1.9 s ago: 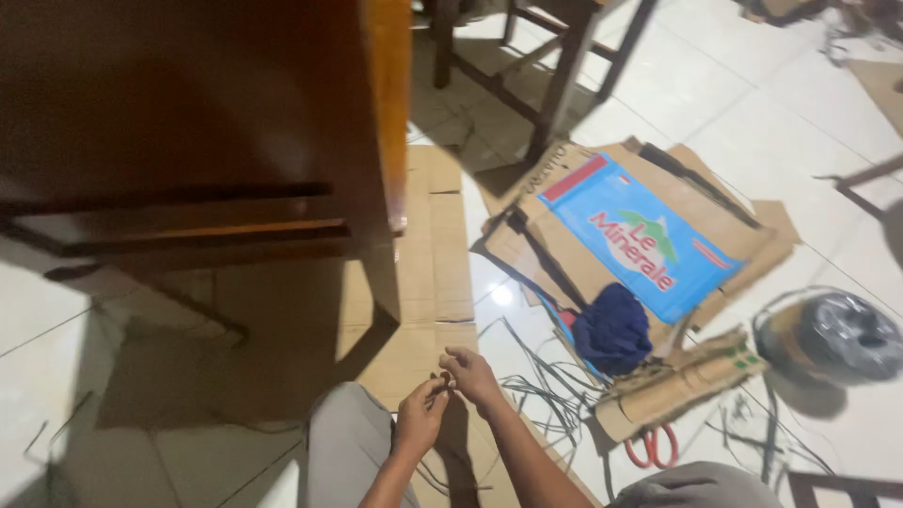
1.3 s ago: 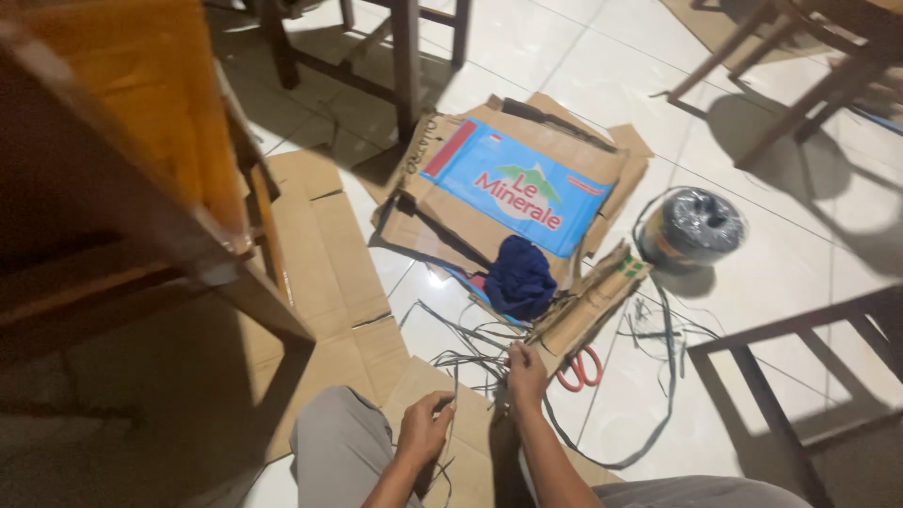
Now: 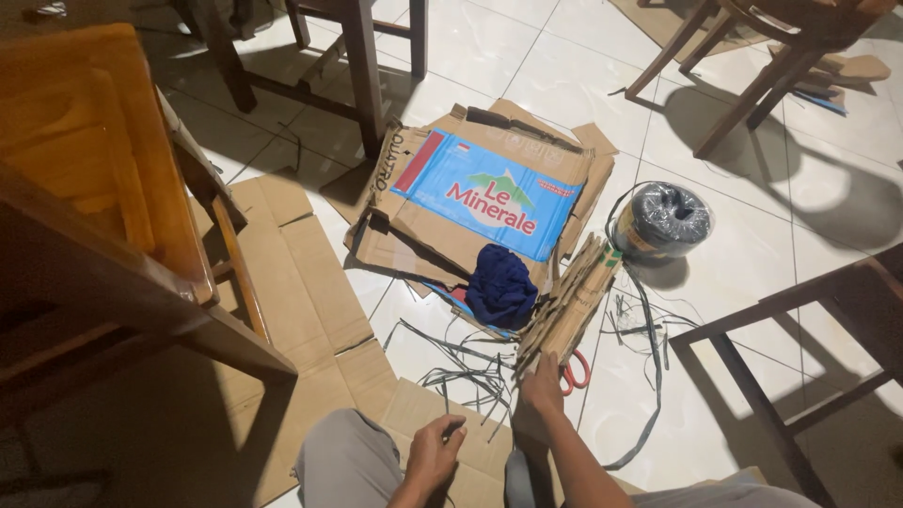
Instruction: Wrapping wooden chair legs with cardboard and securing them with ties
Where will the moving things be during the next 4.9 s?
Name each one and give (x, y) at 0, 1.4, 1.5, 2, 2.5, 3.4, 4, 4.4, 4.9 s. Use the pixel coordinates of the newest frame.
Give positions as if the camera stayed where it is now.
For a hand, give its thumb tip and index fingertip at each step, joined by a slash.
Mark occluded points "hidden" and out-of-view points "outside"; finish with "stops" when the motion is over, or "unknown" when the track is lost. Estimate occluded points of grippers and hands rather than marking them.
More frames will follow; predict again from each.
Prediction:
plain brown cardboard sleeve: (562, 319) (548, 297) (544, 301) (617, 339) (522, 322) (284, 350) (220, 345) (218, 344) (236, 354)
cardboard piece with yellow print: (562, 292) (569, 314) stops
narrow cardboard strip with green print: (584, 294) (614, 346) stops
black plastic tie: (447, 412) (440, 455) stops
left hand: (461, 432)/(464, 423) (487, 394)/(480, 367) (501, 390)/(493, 363) (576, 402)/(570, 376) (515, 354)/(508, 330) (283, 389)/(274, 354) (221, 367)/(209, 365) (243, 345)/(240, 330) (262, 378)/(262, 349)
right hand: (532, 371)/(542, 351) (540, 379)/(537, 360) (538, 386)/(530, 371) (590, 426)/(568, 407) (528, 400)/(501, 392) (286, 376)/(282, 316) (217, 366)/(205, 304) (237, 365)/(223, 321) (286, 385)/(313, 343)

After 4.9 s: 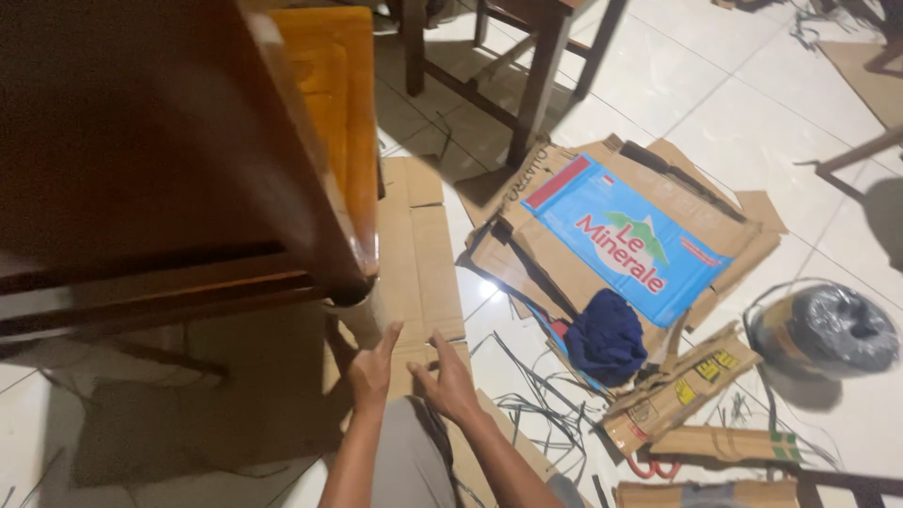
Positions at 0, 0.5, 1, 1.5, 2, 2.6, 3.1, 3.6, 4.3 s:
plain brown cardboard sleeve: (361, 319) (361, 319) (361, 319) (361, 319) (361, 319) (361, 319) (372, 318) (377, 298) (370, 293)
black plastic tie: (555, 496) (555, 496) (539, 450) (544, 452) (558, 401) (504, 391) (445, 353) (394, 287) hidden
left hand: (385, 349)/(393, 323) (504, 420)/(505, 400) (533, 473)/(531, 449) (532, 448)/(532, 437) (543, 379)/(547, 368) (490, 371)/(489, 366) (401, 354)/(373, 339) (397, 278)/(379, 279) (372, 299)/(342, 271)
right hand: (411, 365)/(438, 333) (560, 404)/(565, 394) (578, 413)/(580, 396) (559, 401)/(553, 389) (547, 408)/(549, 401) (506, 383)/(497, 372) (478, 358)/(473, 365) (398, 283)/(391, 277) (370, 305)/(379, 292)

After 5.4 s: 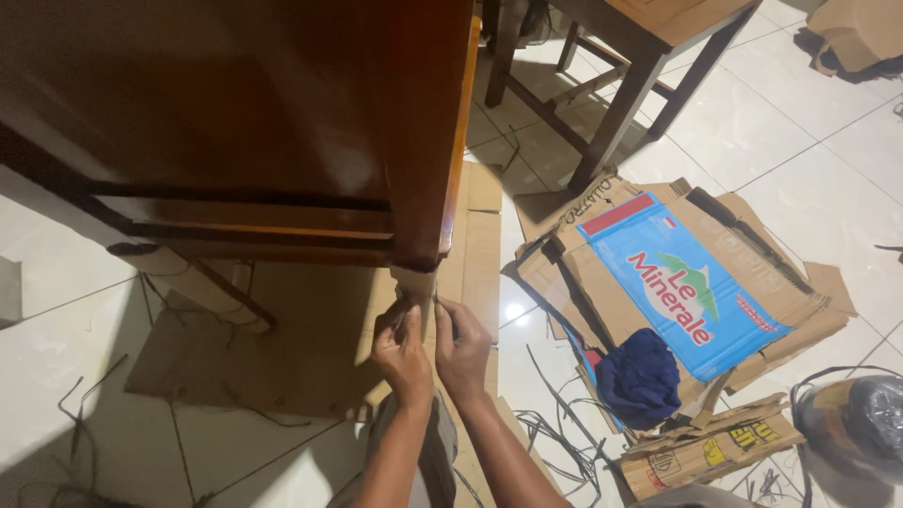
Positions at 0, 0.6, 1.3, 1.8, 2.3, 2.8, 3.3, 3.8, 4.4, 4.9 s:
black plastic tie: (427, 301) (421, 308) (415, 307) (423, 309) (432, 315) (436, 317) (430, 310) stops
left hand: (422, 312)/(418, 312) (426, 321)/(428, 316) (420, 339)/(414, 321) (423, 314)/(428, 314) (437, 321)/(444, 326) (440, 321)/(442, 325) (429, 322)/(429, 326) (421, 322)/(427, 330) (417, 316)/(425, 310) (423, 328)/(421, 324)
right hand: (439, 308)/(433, 301) (427, 371)/(421, 358) (424, 309)/(422, 319) (427, 315)/(432, 328) (452, 328)/(455, 343) (457, 325)/(457, 319) (439, 320)/(437, 310) (441, 320)/(435, 309) (435, 313)/(438, 322) (434, 320)/(438, 318)

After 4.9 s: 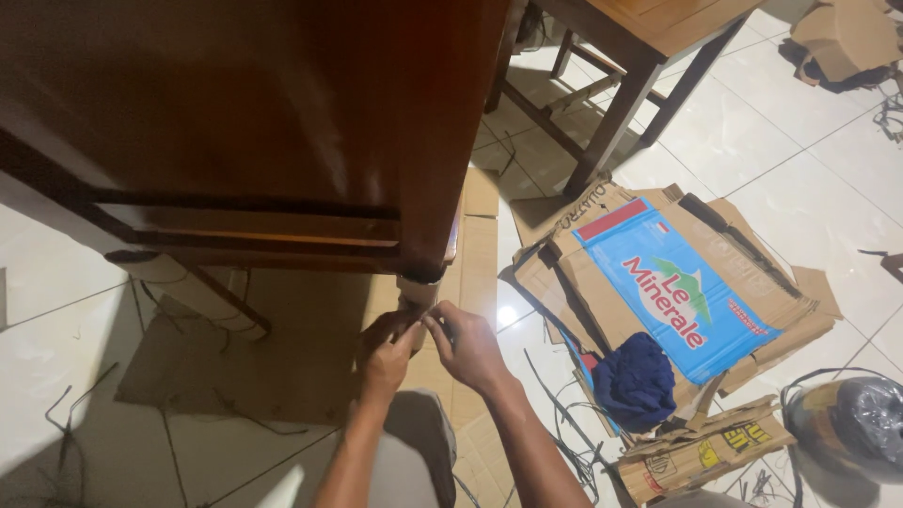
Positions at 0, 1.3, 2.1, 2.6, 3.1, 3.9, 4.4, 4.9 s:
left hand: (416, 333)/(414, 329) (393, 309)/(385, 307) (424, 330)/(426, 323) (430, 338)/(430, 328) (427, 316)/(430, 315) (435, 315)/(435, 313) (433, 312)/(431, 309) (429, 312)/(429, 311)
right hand: (428, 324)/(432, 323) (441, 314)/(437, 306) (445, 301)/(444, 301) (441, 317)/(433, 312) (429, 323)/(425, 317) (439, 316)/(440, 316) (441, 316)/(440, 314) (439, 320)/(433, 313)

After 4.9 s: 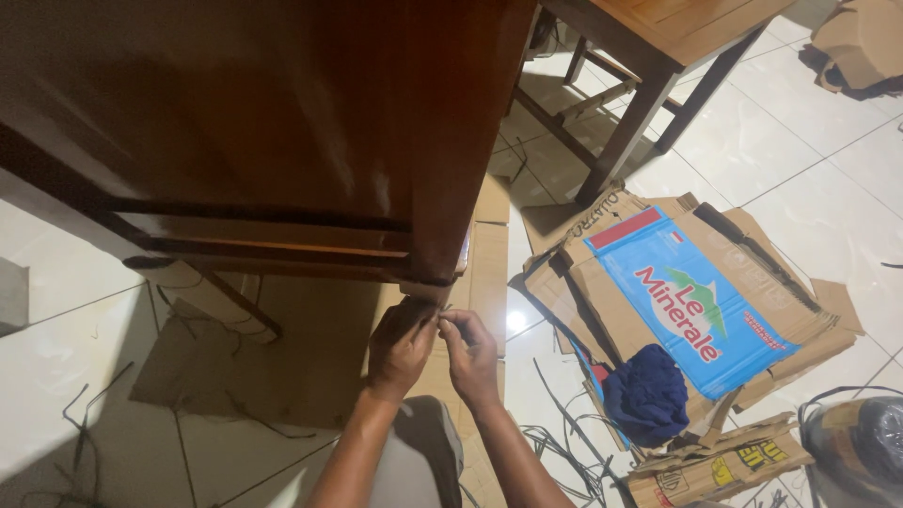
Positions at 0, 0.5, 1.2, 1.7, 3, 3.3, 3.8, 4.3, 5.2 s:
black plastic tie: hidden hidden hidden hidden hidden hidden (558, 467) (563, 462) (516, 414)
left hand: (434, 314)/(435, 313) (437, 325)/(438, 325) (427, 318)/(428, 320) (427, 326)/(428, 316) (444, 330)/(432, 342) (512, 403)/(506, 403) (537, 487)/(532, 481) (545, 484)/(548, 462) (515, 414)/(520, 418)
right hand: (444, 322)/(439, 315) (439, 326)/(438, 318) (444, 322)/(446, 313) (463, 317)/(477, 312) (546, 411)/(544, 403) (605, 456)/(605, 450) (554, 474)/(553, 463) (584, 450)/(577, 433) (533, 432)/(529, 442)

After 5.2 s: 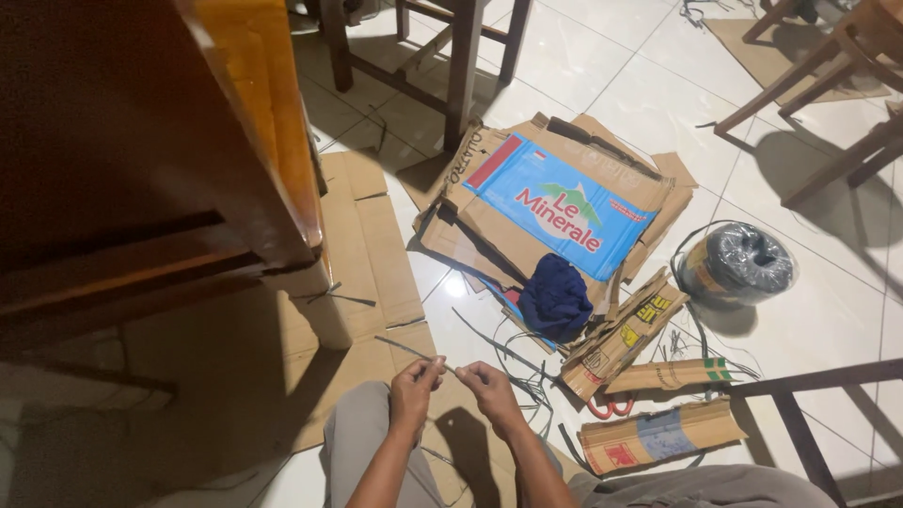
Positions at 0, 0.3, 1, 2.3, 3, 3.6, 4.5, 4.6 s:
black plastic tie: (440, 364) (464, 375) (395, 312) (340, 296) (328, 322) stops
left hand: (439, 364)/(446, 367) (408, 357)/(405, 344) (346, 299)/(327, 288) (315, 346)/(318, 343) (335, 327)/(337, 322) (333, 336)/(335, 331) (323, 329)/(324, 332) (312, 330)/(324, 334)
right hand: (460, 373)/(461, 384) (470, 363)/(467, 373) (400, 326)/(394, 318) (338, 289)/(331, 288) (340, 345)/(341, 346) (320, 319)/(329, 318) (326, 327)/(323, 322) (326, 323)/(322, 320)

